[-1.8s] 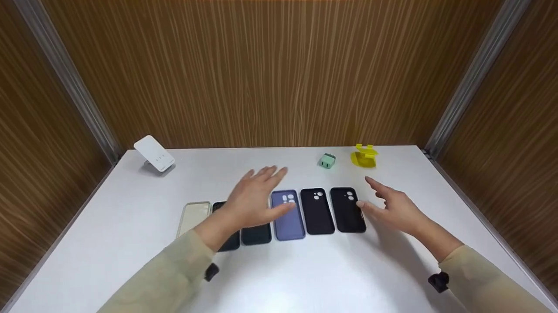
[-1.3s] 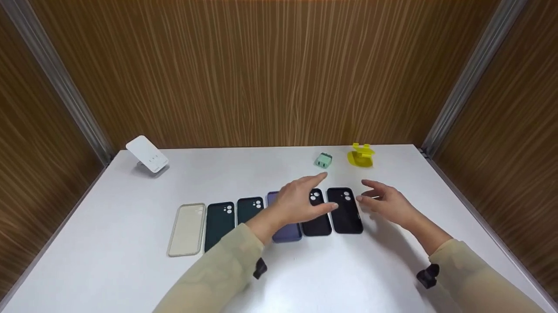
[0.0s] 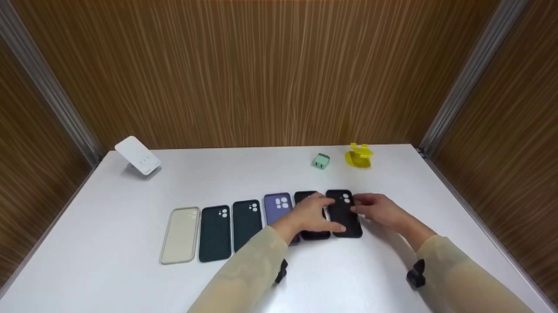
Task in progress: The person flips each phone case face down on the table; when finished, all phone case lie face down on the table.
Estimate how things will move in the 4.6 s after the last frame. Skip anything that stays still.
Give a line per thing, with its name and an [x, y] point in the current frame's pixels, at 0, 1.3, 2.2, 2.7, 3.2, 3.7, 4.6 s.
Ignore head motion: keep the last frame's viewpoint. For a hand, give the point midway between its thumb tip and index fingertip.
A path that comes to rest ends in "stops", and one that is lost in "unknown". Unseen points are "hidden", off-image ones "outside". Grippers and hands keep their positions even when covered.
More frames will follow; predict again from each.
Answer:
left hand: [344, 211] [349, 217] [356, 208] [356, 204] [353, 200] [345, 195] [339, 193]
right hand: [356, 200] [358, 197] [359, 195] [354, 190] [350, 189] [345, 193] [350, 191]

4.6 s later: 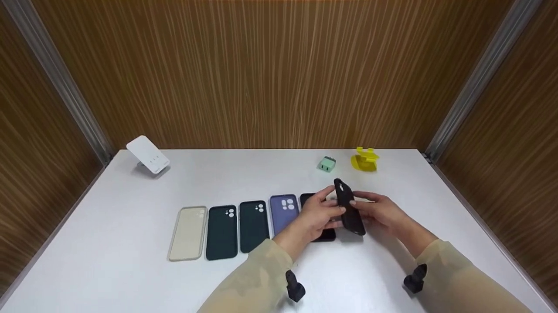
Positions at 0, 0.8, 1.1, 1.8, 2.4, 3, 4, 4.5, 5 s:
left hand: [345, 195] [343, 199] [343, 201] [345, 206] [346, 208] [347, 209] [331, 198] [315, 208] [315, 212]
right hand: [356, 195] [361, 193] [361, 194] [364, 198] [366, 205] [366, 206] [362, 199] [338, 203] [334, 209]

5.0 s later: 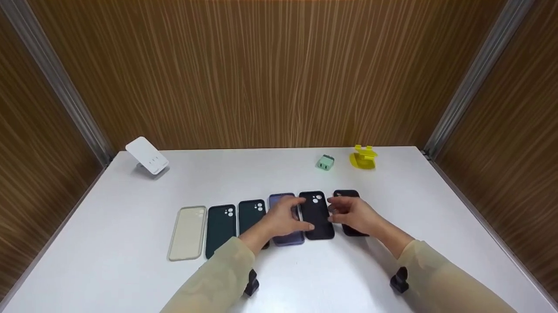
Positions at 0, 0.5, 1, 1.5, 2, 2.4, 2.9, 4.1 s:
left hand: [314, 211] [315, 214] [315, 216] [314, 217] [314, 216] [313, 217] [314, 214] [326, 205]
right hand: [333, 207] [333, 209] [332, 209] [332, 210] [331, 208] [331, 201] [330, 203] [328, 197]

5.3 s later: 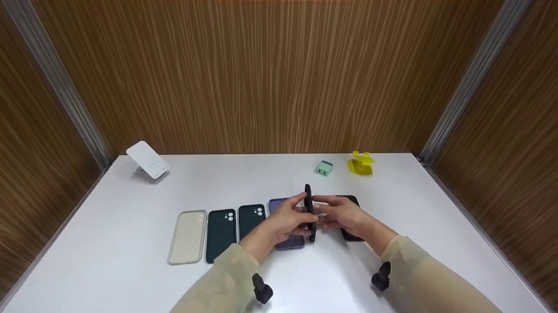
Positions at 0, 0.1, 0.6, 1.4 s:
right hand: [319, 201] [318, 201] [318, 196] [332, 196]

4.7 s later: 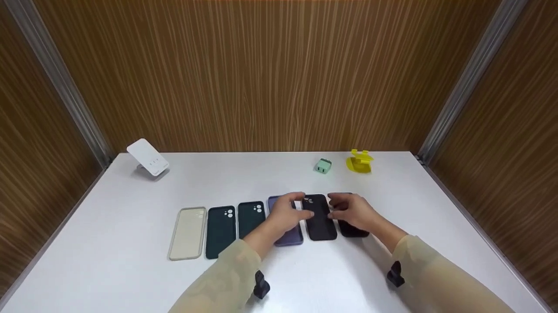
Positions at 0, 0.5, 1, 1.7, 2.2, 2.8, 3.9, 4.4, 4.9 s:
left hand: [313, 201] [288, 197] [280, 206] [281, 212] [280, 214] [278, 214] [283, 209] [281, 205] [284, 203]
right hand: [333, 202] [315, 202] [301, 208] [299, 213] [299, 213] [299, 214] [298, 213] [296, 212] [295, 202]

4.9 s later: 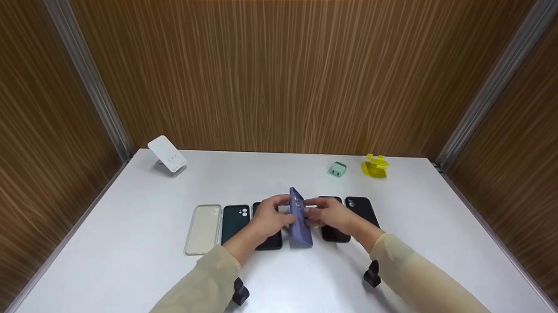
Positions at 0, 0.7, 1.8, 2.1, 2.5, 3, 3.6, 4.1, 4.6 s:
lavender phone case: [300, 218] [305, 219] [310, 217] [312, 214] [316, 207] [310, 206] [303, 210] [304, 215] [302, 217]
left hand: [298, 205] [311, 208] [316, 211] [317, 210] [316, 206] [306, 201] [297, 199] [296, 203] [296, 206]
right hand: [309, 204] [310, 200] [315, 200] [319, 198] [326, 191] [327, 193] [321, 198] [320, 203] [319, 207]

